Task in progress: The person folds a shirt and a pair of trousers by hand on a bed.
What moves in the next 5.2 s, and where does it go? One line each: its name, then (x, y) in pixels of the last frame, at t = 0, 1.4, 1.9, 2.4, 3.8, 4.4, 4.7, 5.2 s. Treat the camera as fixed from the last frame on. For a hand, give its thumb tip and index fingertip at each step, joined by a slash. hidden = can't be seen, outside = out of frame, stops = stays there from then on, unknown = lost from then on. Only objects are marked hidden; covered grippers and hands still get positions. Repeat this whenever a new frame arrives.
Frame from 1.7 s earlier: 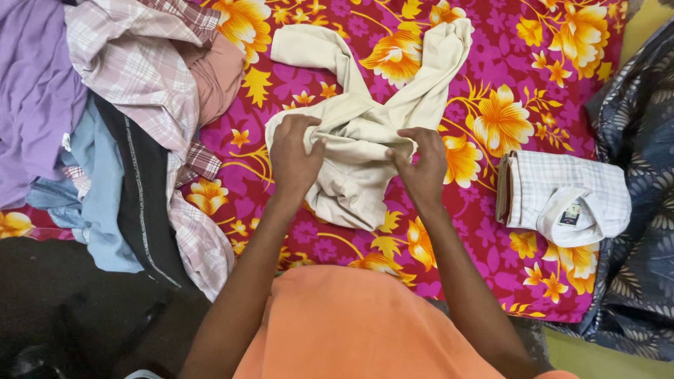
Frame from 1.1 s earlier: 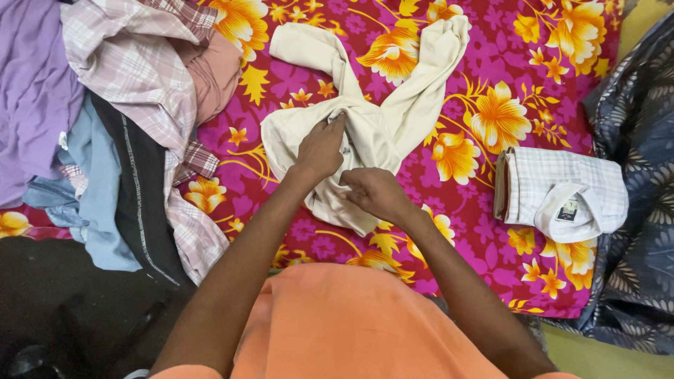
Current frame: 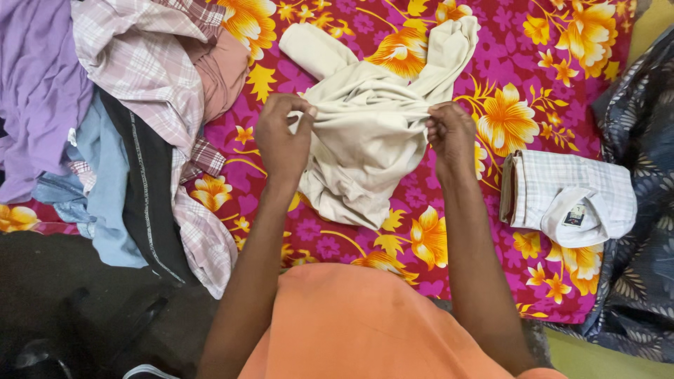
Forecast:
cream trousers: (366, 132) (361, 147) (360, 139) (360, 136) (365, 138) stops
left hand: (313, 110)/(307, 108) (344, 110)/(339, 117) (359, 163)/(363, 149) (335, 168)/(331, 144) (321, 129)/(319, 128) (381, 142)/(378, 137) (385, 156)/(391, 140) (358, 150)/(360, 130)
right hand: (429, 112)/(427, 114) (370, 196)/(367, 191) (374, 159)/(377, 150) (360, 178)/(360, 177) (425, 116)/(423, 113) (393, 153)/(389, 138) (387, 169)/(385, 154) (373, 185)/(368, 176)

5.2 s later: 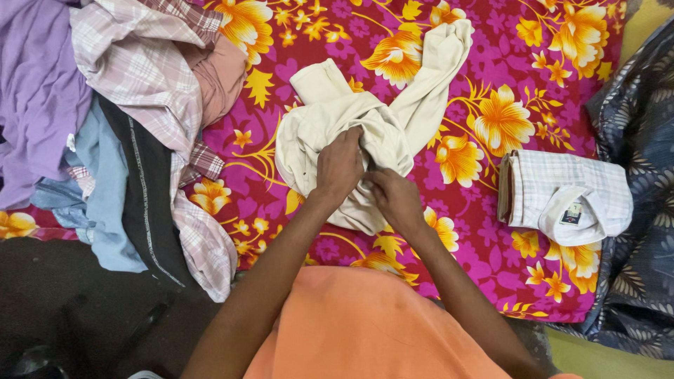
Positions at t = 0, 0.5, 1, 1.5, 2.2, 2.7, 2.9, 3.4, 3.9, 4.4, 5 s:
cream trousers: (363, 137) (363, 135) (372, 143) (367, 151) (362, 151) (360, 145) (359, 144) (363, 143) (359, 149) (360, 147) (355, 144)
left hand: (355, 152)/(357, 132) (367, 164)/(365, 159) (388, 142)/(379, 139) (332, 120)/(331, 121) (353, 161)/(356, 147) (353, 178)/(352, 171) (351, 167)/(350, 161) (362, 159)/(355, 158) (356, 144)/(355, 151) (350, 134)/(345, 131) (348, 173)/(347, 161)
right hand: (371, 186)/(366, 178) (394, 176)/(392, 153) (391, 161)/(401, 153) (415, 147)/(411, 150) (375, 156)/(364, 147) (390, 143)/(389, 134) (365, 170)/(360, 160) (377, 169)/(379, 138) (389, 151)/(383, 142) (375, 179)/(374, 175) (361, 158)/(366, 152)

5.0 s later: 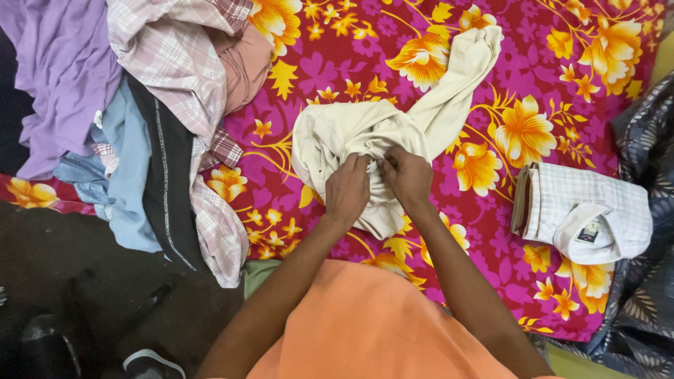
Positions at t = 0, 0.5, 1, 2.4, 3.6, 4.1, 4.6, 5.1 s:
cream trousers: (376, 145) (376, 142) (393, 145) (387, 142) (389, 145) (392, 144) (403, 146) (393, 140)
left hand: (367, 174)/(367, 162) (357, 169)/(354, 163) (388, 146)/(380, 142) (368, 153)/(360, 147) (369, 148)/(359, 153) (385, 153)/(380, 154) (397, 205)/(376, 162) (352, 157)/(341, 137)
right hand: (381, 160)/(386, 154) (372, 161)/(375, 165) (436, 127)/(434, 134) (384, 179)/(385, 168) (376, 182)/(377, 178) (395, 178)/(399, 164) (461, 146)/(461, 142) (467, 155)/(467, 150)

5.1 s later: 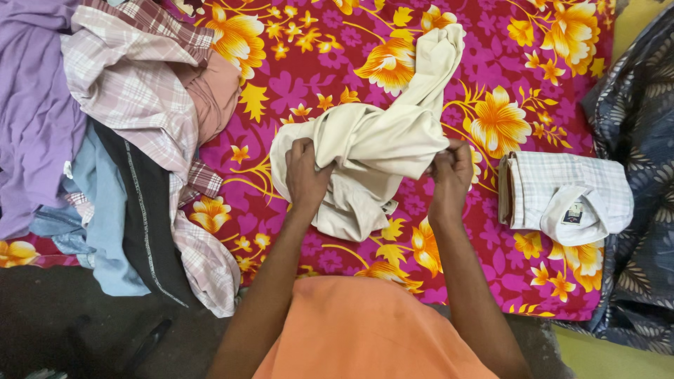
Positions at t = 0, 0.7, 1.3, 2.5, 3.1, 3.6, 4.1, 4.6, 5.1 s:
cream trousers: (369, 145) (356, 146) (361, 144) (359, 144) (356, 149) stops
left hand: (332, 166)/(318, 148) (340, 157)/(334, 150) (338, 145)/(346, 145) (378, 175)/(364, 142) (286, 147)/(273, 142) (345, 171)/(332, 168) (338, 174)/(326, 176) (328, 160)/(336, 166) (358, 192)/(340, 152)
right hand: (442, 152)/(441, 147) (399, 160)/(402, 153) (370, 190)/(365, 173) (419, 167)/(419, 157) (446, 154)/(450, 152) (374, 159)/(376, 151) (350, 174)/(345, 165) (357, 181)/(355, 161) (404, 150)/(399, 141)

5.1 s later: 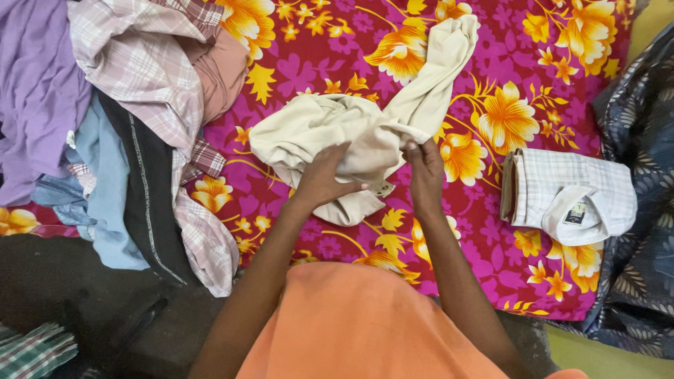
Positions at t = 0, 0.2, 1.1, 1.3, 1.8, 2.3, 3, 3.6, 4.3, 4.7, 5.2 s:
cream trousers: (360, 139) (363, 142) (353, 143) (351, 143) (352, 144) (349, 143) (350, 149) (327, 129) (337, 125) (340, 125) (351, 129)
left hand: (361, 185)/(346, 143) (339, 168)/(336, 161) (306, 153)/(307, 162) (307, 154)/(306, 164) (306, 156)/(305, 166) (304, 154)/(304, 165) (316, 196)/(297, 196) (237, 79)/(213, 60) (274, 125)/(268, 125) (254, 44)/(258, 36) (348, 188)/(331, 180)
right hand: (412, 145)/(406, 135) (447, 139)/(440, 150) (391, 157)/(386, 156) (380, 178)/(382, 176) (380, 186)/(380, 181) (378, 184)/(377, 191) (401, 185)/(409, 195) (394, 168)/(384, 162) (370, 193)/(375, 187) (421, 179)/(420, 168) (382, 177)/(385, 171)

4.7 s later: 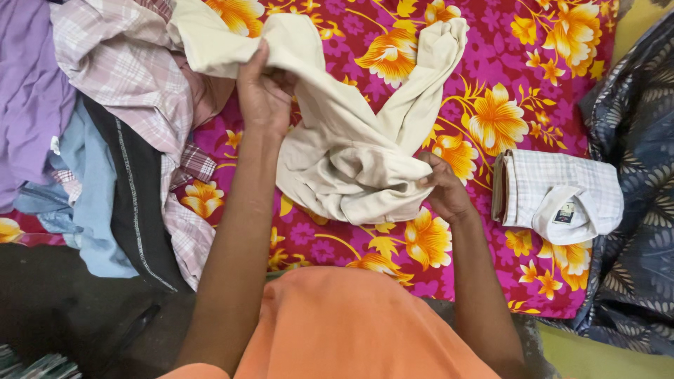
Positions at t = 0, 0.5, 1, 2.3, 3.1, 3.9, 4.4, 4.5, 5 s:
cream trousers: (345, 128) (356, 132) (360, 129) (364, 126) (349, 127) (346, 121) (342, 116) stops
left hand: (262, 47)/(265, 39) (351, 191)/(334, 184) (317, 137)/(311, 134) (325, 161)/(332, 116) (320, 179)/(307, 172) (283, 144)/(281, 142) (325, 164)/(331, 151) (326, 170)/(335, 146) (320, 154)/(328, 142)
right hand: (425, 183)/(425, 172) (386, 181)/(389, 175) (401, 137)/(405, 135) (372, 190)/(367, 185) (341, 190)/(342, 181) (416, 149)/(418, 147) (349, 174)/(345, 157) (350, 177)/(345, 160) (353, 179)/(347, 170)

